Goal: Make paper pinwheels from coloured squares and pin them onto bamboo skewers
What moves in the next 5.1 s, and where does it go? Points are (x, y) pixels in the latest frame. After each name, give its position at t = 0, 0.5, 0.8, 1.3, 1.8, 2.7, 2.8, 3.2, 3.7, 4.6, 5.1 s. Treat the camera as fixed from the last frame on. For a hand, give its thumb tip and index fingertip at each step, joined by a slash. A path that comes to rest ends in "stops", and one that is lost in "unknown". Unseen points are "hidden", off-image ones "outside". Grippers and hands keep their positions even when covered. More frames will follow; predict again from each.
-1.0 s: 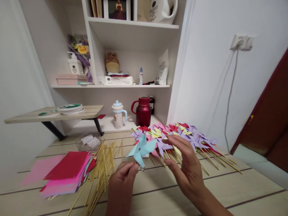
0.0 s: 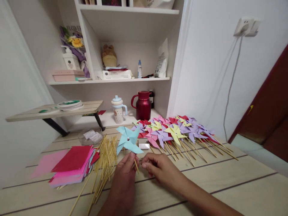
light blue paper pinwheel: (128, 139) (132, 142) (133, 144) (132, 155) stops
left hand: (136, 152)/(137, 158) (141, 154)/(143, 160) (145, 157)/(148, 169) (135, 161)/(133, 177) (125, 149)/(111, 136) (116, 151)/(103, 135) (116, 152)/(102, 135) (133, 160)/(129, 165) (130, 157)/(125, 171) (139, 160)/(135, 173) (139, 162)/(138, 174)
right hand: (144, 165)/(144, 170) (139, 172)/(143, 176) (143, 176)/(145, 180) (145, 174)/(154, 184) (166, 144)/(169, 123) (177, 142)/(189, 126) (177, 142)/(187, 125) (160, 144)/(158, 148) (154, 172)/(157, 175) (152, 175)/(156, 173) (151, 174)/(155, 172)

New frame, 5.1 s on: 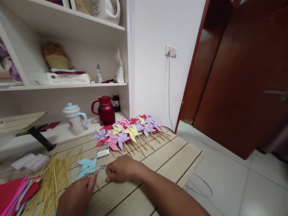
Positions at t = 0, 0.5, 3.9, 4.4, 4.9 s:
bunch of multicoloured pinwheels: (129, 131) (129, 131) (131, 132) (131, 132) (136, 142)
left hand: (95, 174)/(96, 189) (95, 173)/(92, 190) (118, 130)/(106, 132) unknown
right hand: (107, 183)/(112, 179) (110, 174)/(113, 171) unknown

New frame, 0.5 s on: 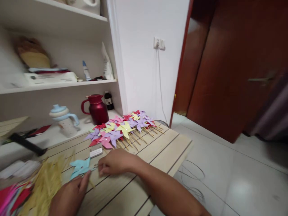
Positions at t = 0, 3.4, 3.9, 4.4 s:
bunch of multicoloured pinwheels: (122, 128) (123, 129) (123, 129) (128, 139)
left hand: (86, 174)/(85, 190) (109, 129)/(98, 132) unknown

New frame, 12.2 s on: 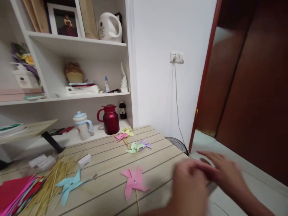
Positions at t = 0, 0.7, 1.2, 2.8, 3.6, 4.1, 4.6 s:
pink paper pinwheel: (122, 137) (119, 138) (134, 163) (143, 164) (203, 205) hidden hidden
yellow paper pinwheel: (127, 131) (119, 133) (123, 150) (123, 150) (159, 168) hidden hidden
yellow paper pinwheel: hidden hidden hidden (137, 153) (180, 185) hidden hidden
light green paper pinwheel: (134, 148) (134, 148) (134, 148) (134, 148) (204, 176) hidden hidden
purple paper pinwheel: (145, 145) (145, 145) (145, 145) (145, 145) (179, 170) hidden hidden
left hand: (203, 172)/(207, 174) (104, 154)/(109, 150) (117, 159)/(123, 157) (118, 152)/(111, 143) (193, 198)/(169, 168) unknown
right hand: (201, 159)/(195, 153) (120, 137)/(120, 135) (126, 154)/(126, 155) outside/(260, 207) (172, 177)/(166, 171) unknown

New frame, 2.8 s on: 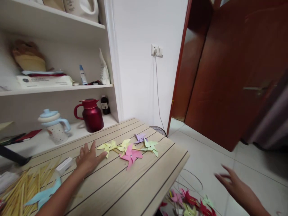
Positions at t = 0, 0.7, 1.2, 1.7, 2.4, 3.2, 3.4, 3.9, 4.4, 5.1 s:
light blue paper pinwheel: (46, 196) (46, 196) (46, 196) (46, 196) (46, 196) (46, 196) (46, 196) (46, 196) (46, 196) (43, 212)
small white pin box: (64, 166) (64, 166) (64, 166) (64, 166) (72, 165) (86, 160) stops
pink paper pinwheel: (131, 155) (180, 173) hidden hidden hidden hidden hidden hidden hidden hidden
yellow paper pinwheel: (109, 147) (145, 155) hidden hidden hidden hidden hidden hidden hidden hidden
yellow paper pinwheel: (124, 146) (164, 163) hidden hidden hidden hidden hidden hidden hidden hidden
light green paper pinwheel: (150, 146) (179, 152) hidden hidden hidden hidden hidden hidden hidden hidden
purple paper pinwheel: (141, 137) (164, 151) hidden hidden hidden hidden hidden hidden hidden hidden
left hand: (105, 149)/(94, 142) (174, 170)/(154, 153) unknown
right hand: (212, 172)/(211, 162) (158, 159)/(153, 155) unknown

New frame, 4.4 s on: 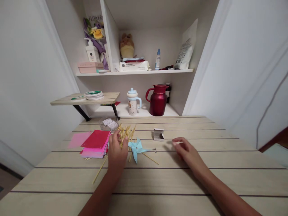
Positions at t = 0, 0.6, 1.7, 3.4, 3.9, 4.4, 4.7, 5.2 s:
light blue paper pinwheel: (136, 148) (135, 152) (177, 119) (150, 118) stops
left hand: (125, 136)/(122, 132) (125, 137)/(126, 135) (139, 145)/(141, 141) (162, 171)/(155, 167) unknown
right hand: (173, 143)/(172, 145) (155, 161)/(157, 164) (188, 129)/(191, 128) (160, 124)/(163, 126) (159, 126)/(160, 126) (159, 128)/(157, 129) (160, 124)/(161, 124) (161, 135)/(161, 130)

